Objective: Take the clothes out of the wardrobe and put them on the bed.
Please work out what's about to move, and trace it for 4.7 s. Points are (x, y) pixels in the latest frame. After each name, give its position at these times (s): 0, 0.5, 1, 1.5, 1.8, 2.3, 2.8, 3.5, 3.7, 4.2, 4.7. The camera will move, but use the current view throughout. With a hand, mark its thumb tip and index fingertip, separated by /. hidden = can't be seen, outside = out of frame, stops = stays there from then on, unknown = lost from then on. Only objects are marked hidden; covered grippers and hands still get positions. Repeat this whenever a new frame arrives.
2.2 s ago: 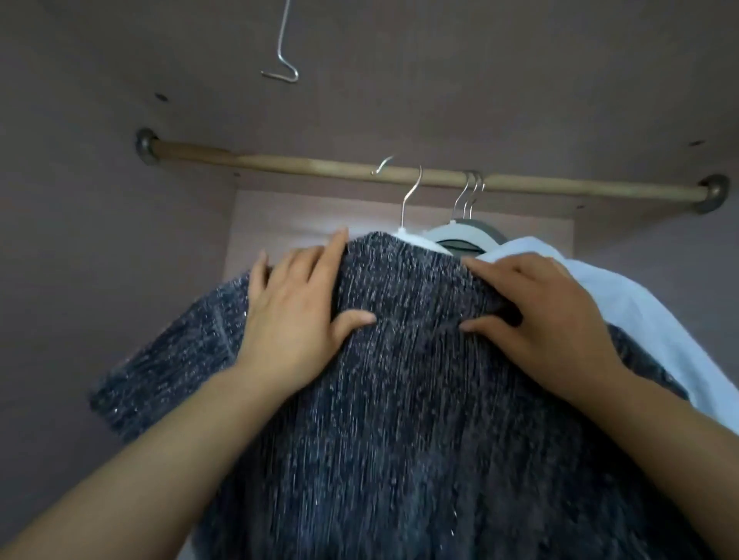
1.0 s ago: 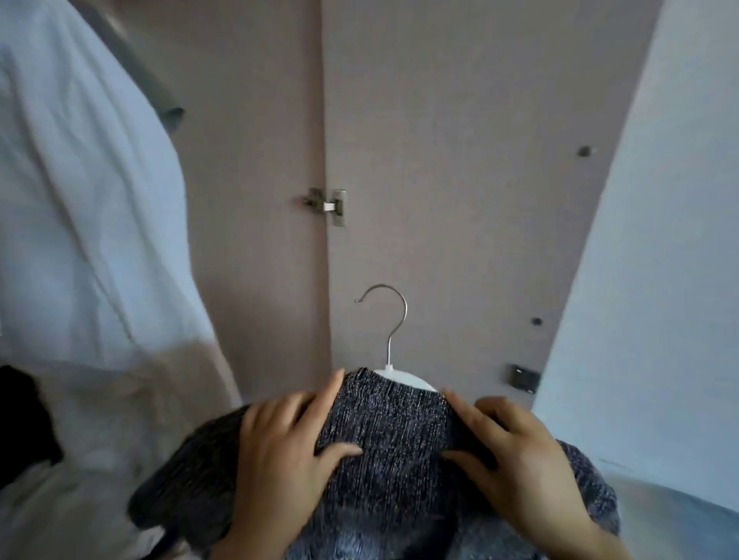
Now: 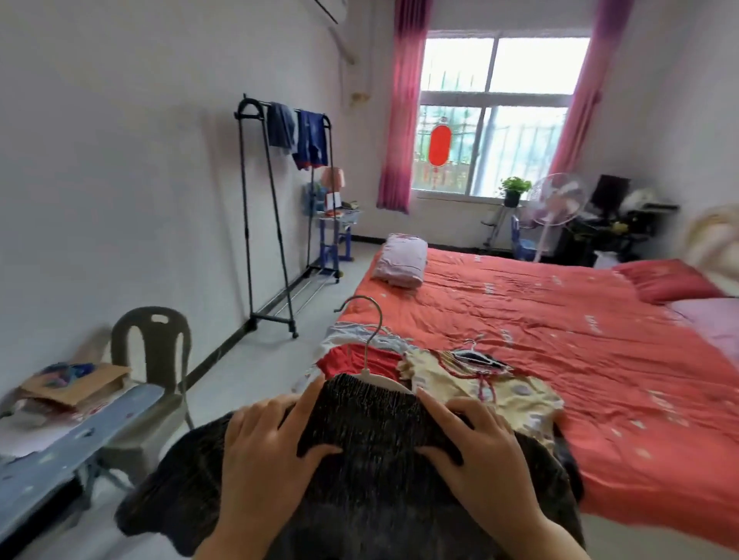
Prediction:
dark speckled top on a hanger: (369, 491) (509, 391) (512, 356) (500, 340) (494, 354) (479, 339) (479, 339) hidden hidden hidden hidden
left hand: (344, 436)/(316, 377) (500, 363)/(488, 325) (501, 337)/(495, 308) (483, 328)/(478, 299) (475, 332)/(469, 315) (464, 318)/(454, 310) (352, 347)/(330, 332) unknown
right hand: (418, 456)/(419, 387) (551, 381)/(560, 348) (536, 359)/(540, 329) (510, 331)/(511, 311) (498, 349)/(495, 339) (478, 325)/(473, 315) (374, 341)/(356, 326) outside unknown

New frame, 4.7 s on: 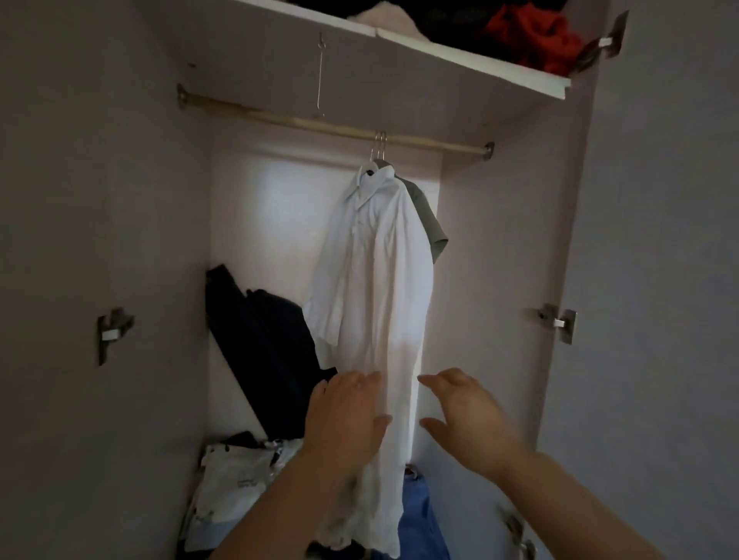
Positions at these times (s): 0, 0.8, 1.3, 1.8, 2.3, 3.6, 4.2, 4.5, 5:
white collared shirt on a hanger: (372, 294) (372, 294) (382, 255) (377, 241) (378, 304) hidden hidden hidden hidden
left hand: (386, 402)/(383, 372) (361, 237)/(351, 209) (354, 222)/(346, 198) (360, 185)/(352, 159) (366, 244)/(362, 231) unknown
right hand: (415, 410)/(412, 364) (374, 197)/(365, 176) (383, 179)/(390, 164) (386, 156)/(393, 149) (389, 239)/(384, 234) unknown

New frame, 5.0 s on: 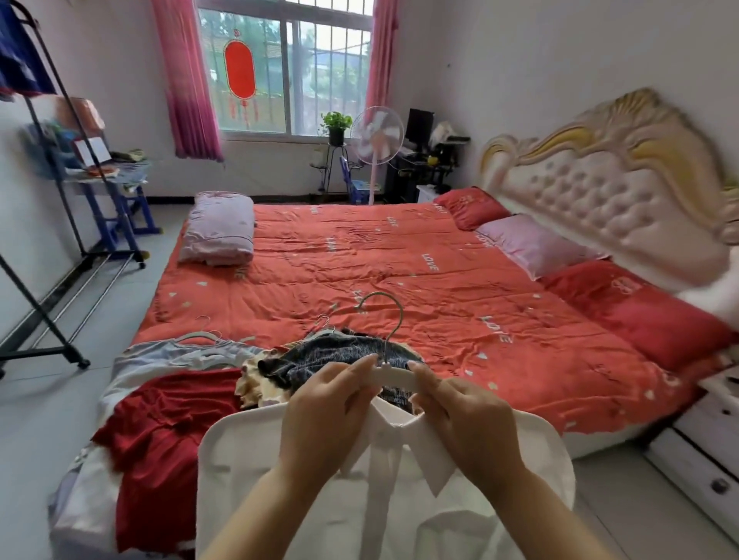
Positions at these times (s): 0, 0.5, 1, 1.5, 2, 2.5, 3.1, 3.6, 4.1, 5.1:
white collared shirt on a hanger: (383, 508) (391, 373) (356, 331) (350, 311) (350, 342) (339, 336) (339, 336) hidden hidden hidden
left hand: (375, 385)/(373, 351) (380, 309)/(370, 281) (349, 286)/(347, 275) (337, 278)/(331, 261) (334, 307)/(323, 296) (317, 301)/(308, 293) (45, 554)/outside unknown
right hand: (416, 394)/(411, 358) (405, 314)/(402, 290) (370, 288)/(365, 274) (353, 279)/(349, 269) (352, 316)/(349, 311) (335, 309)/(329, 301) (113, 473)/(54, 464) unknown

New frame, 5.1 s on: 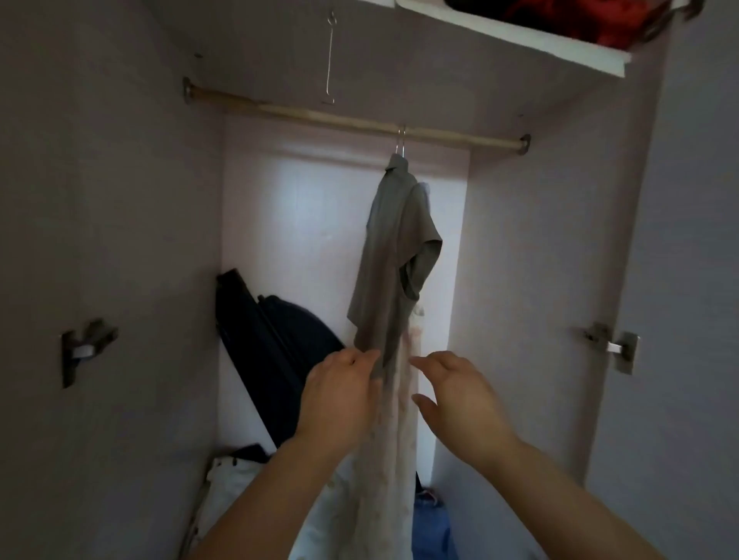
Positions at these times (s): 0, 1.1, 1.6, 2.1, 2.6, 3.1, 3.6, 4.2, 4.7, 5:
olive green shirt on a hanger: (395, 254) (403, 255) (400, 249) (400, 245) (392, 329) (424, 464) outside hidden hidden hidden
left hand: (380, 366)/(384, 338) (362, 227)/(360, 206) (376, 191)/(373, 166) (386, 189)/(377, 152) (382, 287)/(367, 262) (406, 402)/(405, 363) outside unknown
right hand: (411, 383)/(402, 343) (400, 178)/(408, 157) (407, 176)/(409, 154) (413, 170)/(414, 144) (406, 285)/(406, 249) (452, 435)/(463, 369) outside unknown

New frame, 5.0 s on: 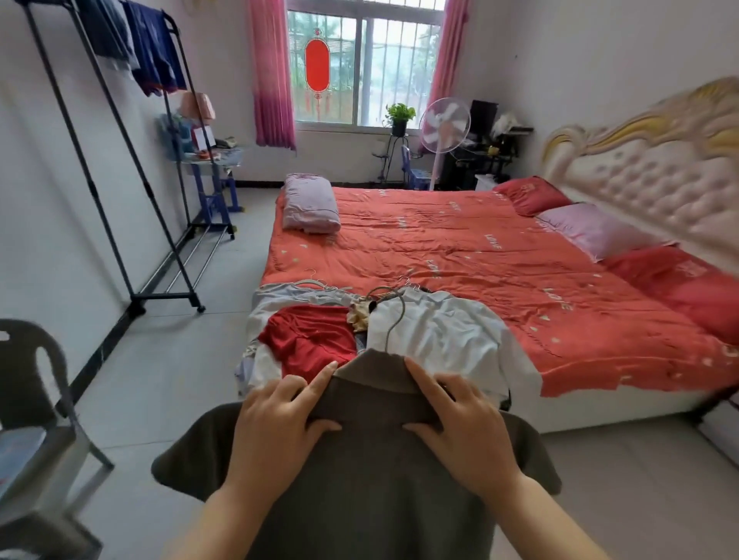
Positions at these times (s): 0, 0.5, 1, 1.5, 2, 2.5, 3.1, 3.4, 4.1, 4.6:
olive green shirt on a hanger: (369, 479) (478, 349) (464, 295) (448, 268) (439, 285) (422, 276) hidden hidden hidden hidden
left hand: (338, 427)/(329, 372) (453, 315)/(442, 290) (446, 289)/(445, 255) (427, 261)/(420, 239) (427, 284)/(416, 272) (370, 266)/(352, 257) outside unknown
right hand: (401, 430)/(409, 356) (496, 323)/(501, 284) (479, 286)/(483, 248) (453, 260)/(453, 235) (441, 274)/(434, 265) (388, 263)/(373, 255) (292, 523)/(222, 543) unknown

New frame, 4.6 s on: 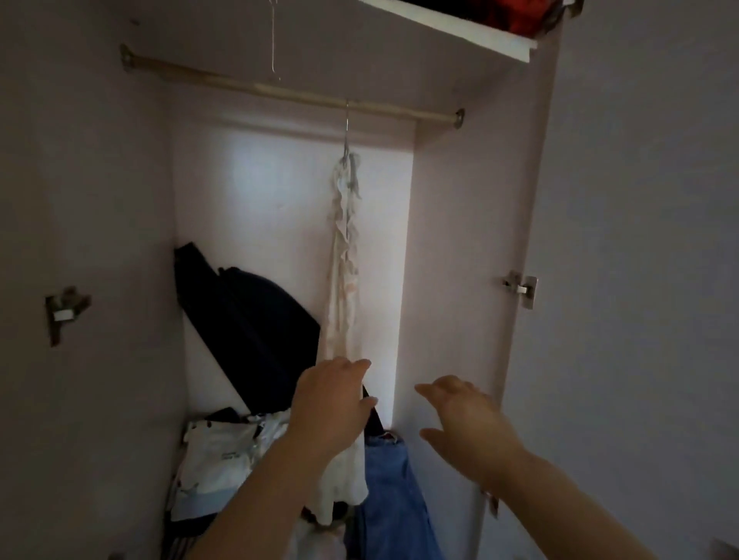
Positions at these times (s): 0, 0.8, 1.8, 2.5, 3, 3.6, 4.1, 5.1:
cream floral dress on a grey hanger: (343, 323) (343, 323) (363, 273) (356, 259) (342, 307) (388, 435) outside hidden
left hand: (379, 380)/(373, 342) (361, 214)/(332, 187) (338, 196)/(323, 172) (330, 174)/(312, 139) (339, 216)/(310, 181) (371, 317)/(354, 269) (550, 494)/(527, 374) unknown
right hand: (414, 418)/(408, 370) (346, 168)/(344, 140) (364, 175)/(370, 140) (365, 172)/(378, 124) (367, 222)/(381, 183) (410, 320)/(432, 275) outside unknown

